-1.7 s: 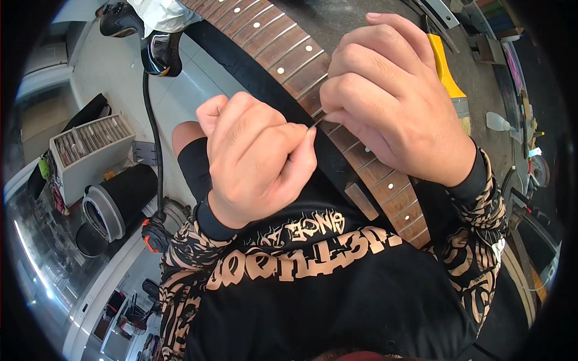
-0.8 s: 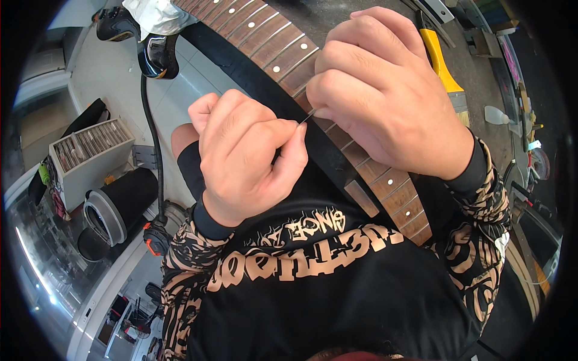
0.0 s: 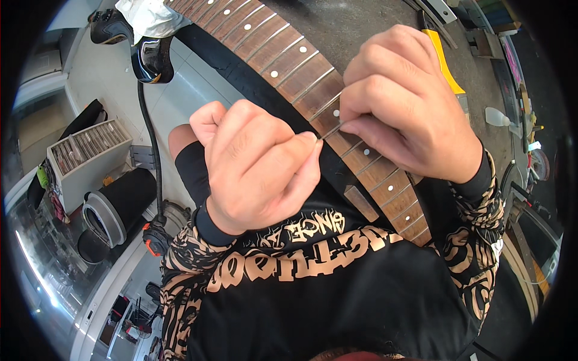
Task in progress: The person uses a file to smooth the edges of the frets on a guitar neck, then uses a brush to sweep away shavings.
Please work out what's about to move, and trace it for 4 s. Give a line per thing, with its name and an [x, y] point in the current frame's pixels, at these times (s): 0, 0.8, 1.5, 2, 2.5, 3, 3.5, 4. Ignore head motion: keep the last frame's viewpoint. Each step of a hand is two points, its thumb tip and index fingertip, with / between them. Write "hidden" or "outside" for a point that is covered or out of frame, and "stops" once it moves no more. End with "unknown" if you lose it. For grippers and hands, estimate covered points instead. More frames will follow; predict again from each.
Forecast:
long steel utility blade: [333, 131] [323, 114] [340, 130] [327, 89] [338, 120] [337, 111] [337, 106] [334, 99]
left hand: [299, 139]/[310, 139] [298, 124]/[307, 128] [311, 132]/[318, 140] [292, 116]/[295, 126] [311, 131]/[320, 137] [312, 124]/[320, 131] [312, 118]/[318, 126] [313, 112]/[317, 122]
right hand: [354, 125]/[353, 109] [347, 94]/[341, 86] [351, 112]/[348, 110] [358, 62]/[354, 43] [358, 113]/[360, 101] [357, 102]/[354, 88] [353, 99]/[356, 93] [355, 90]/[351, 83]

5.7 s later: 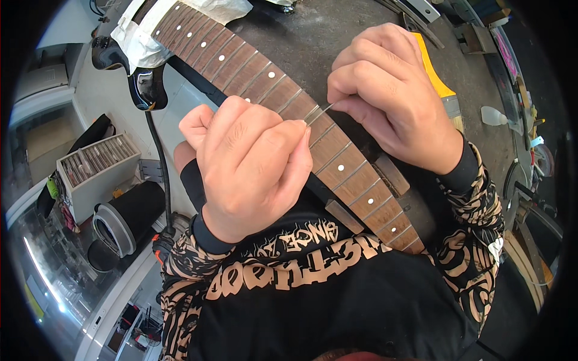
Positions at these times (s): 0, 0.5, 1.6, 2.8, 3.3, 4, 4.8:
long steel utility blade: [322, 112] [323, 111] [328, 118] [317, 113] [318, 122] [307, 116] [306, 118]
left hand: [293, 130]/[303, 131] [293, 128]/[302, 128] [296, 134]/[304, 135] [289, 130]/[298, 131] [291, 134]/[298, 135] [287, 140]/[289, 131] [284, 135]/[288, 133]
right hand: [341, 108]/[340, 97] [342, 104]/[342, 93] [348, 104]/[346, 96] [335, 108]/[335, 97] [337, 116]/[338, 105] [331, 109]/[326, 101] [331, 111]/[327, 100]

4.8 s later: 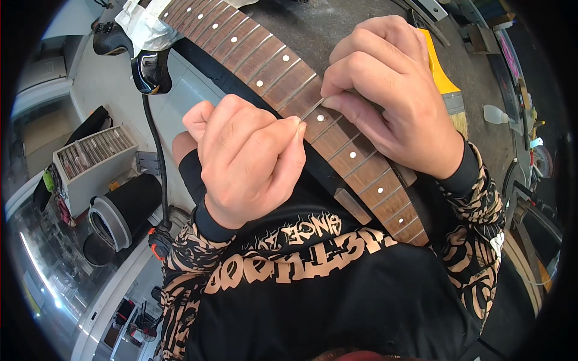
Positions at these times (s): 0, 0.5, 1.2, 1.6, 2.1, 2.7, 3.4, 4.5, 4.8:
long steel utility blade: [314, 107] [319, 121] [312, 119] [313, 121] [316, 132] [310, 132] [316, 142] [305, 127] [316, 144]
left hand: [290, 125]/[297, 122] [292, 133]/[299, 130] [286, 134]/[290, 136] [285, 138]/[290, 139] [289, 144]/[293, 143] [285, 143]/[287, 144] [289, 148]/[293, 152] [279, 141]/[282, 142] [286, 150]/[292, 149]
right hand: [339, 102]/[338, 90] [343, 114]/[341, 103] [338, 109]/[334, 99] [340, 111]/[332, 102] [342, 122]/[334, 112] [334, 116]/[329, 107] [340, 125]/[332, 116] [330, 117]/[324, 105] [338, 128]/[335, 120]

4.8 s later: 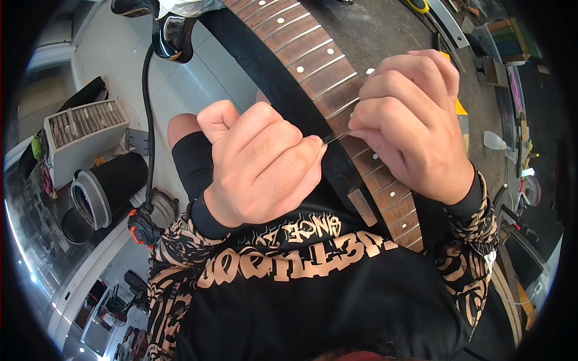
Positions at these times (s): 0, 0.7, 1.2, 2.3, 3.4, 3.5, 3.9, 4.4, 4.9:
long steel utility blade: [339, 138] [334, 129] [330, 119] [330, 123] [342, 140] [335, 128] [343, 141] [348, 118] [353, 115]
left hand: [303, 140]/[316, 140] [303, 137]/[313, 138] [298, 131]/[308, 132] [296, 137]/[307, 137] [307, 145]/[319, 147] [302, 137]/[313, 137] [311, 149]/[320, 149] [318, 129]/[325, 127] [320, 121]/[330, 122]
right hand: [360, 126]/[365, 117] [358, 120]/[363, 109] [355, 115]/[359, 103] [357, 121]/[359, 110] [364, 129]/[370, 120] [359, 120]/[364, 111] [364, 129]/[369, 120] [371, 113]/[378, 99] [376, 107]/[381, 96]

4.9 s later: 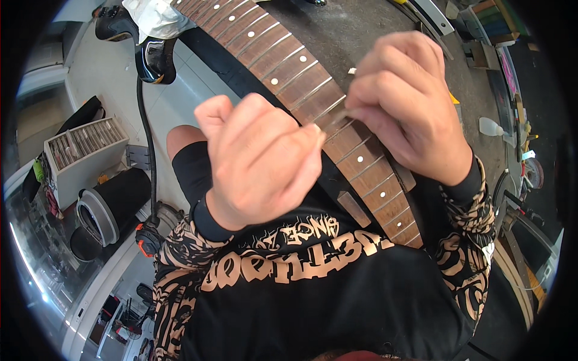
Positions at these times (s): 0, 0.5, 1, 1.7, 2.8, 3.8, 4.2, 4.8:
long steel utility blade: [336, 120] [349, 122] [416, 105] [423, 84] [412, 78] stops
yellow-handled paintbrush: [454, 100] [454, 100] [454, 100] [454, 100] [454, 100] [453, 83] [440, 89] [479, 25]
thin fret file with yellow-black handle: hidden hidden outside outside [385, 4] [129, 32] [108, 71] [156, 63]
left hand: [305, 130]/[312, 132] [320, 134]/[324, 136] [323, 120]/[328, 101] [367, 35]/[370, 27] outside [134, 57]/[166, 15] [117, 109]/[132, 96] [147, 92]/[171, 119]
right hand: [359, 109]/[362, 99] [368, 111]/[371, 101] [441, 115]/[449, 112] [431, 104]/[434, 94] [425, 103]/[446, 77] [474, 109]/[469, 54] [429, 100]/[438, 48] [471, 34]/outside

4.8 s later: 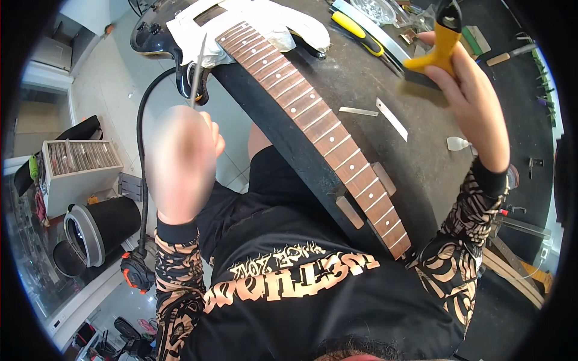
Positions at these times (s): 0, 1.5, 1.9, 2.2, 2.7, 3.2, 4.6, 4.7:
yellow-handled paintbrush: [438, 59] [414, 92] [414, 106] stops
thin fret file with yellow-black handle: [196, 83] [217, 111] [289, 147] [320, 158] [312, 162] [304, 172] [307, 166] [306, 172]
left hand: [179, 107]/[196, 134] [200, 141]/[205, 114] [273, 174]/[280, 140] [282, 185]/[306, 155] [269, 198]/[300, 159] [257, 203]/[288, 172] [259, 205]/[292, 165] [260, 209]/[292, 172]
right hand: [430, 68]/[426, 39] [417, 83]/[414, 60] [416, 100]/[410, 81] [343, 154]/[341, 112] [330, 177]/[328, 109] [332, 174]/[327, 110] stops

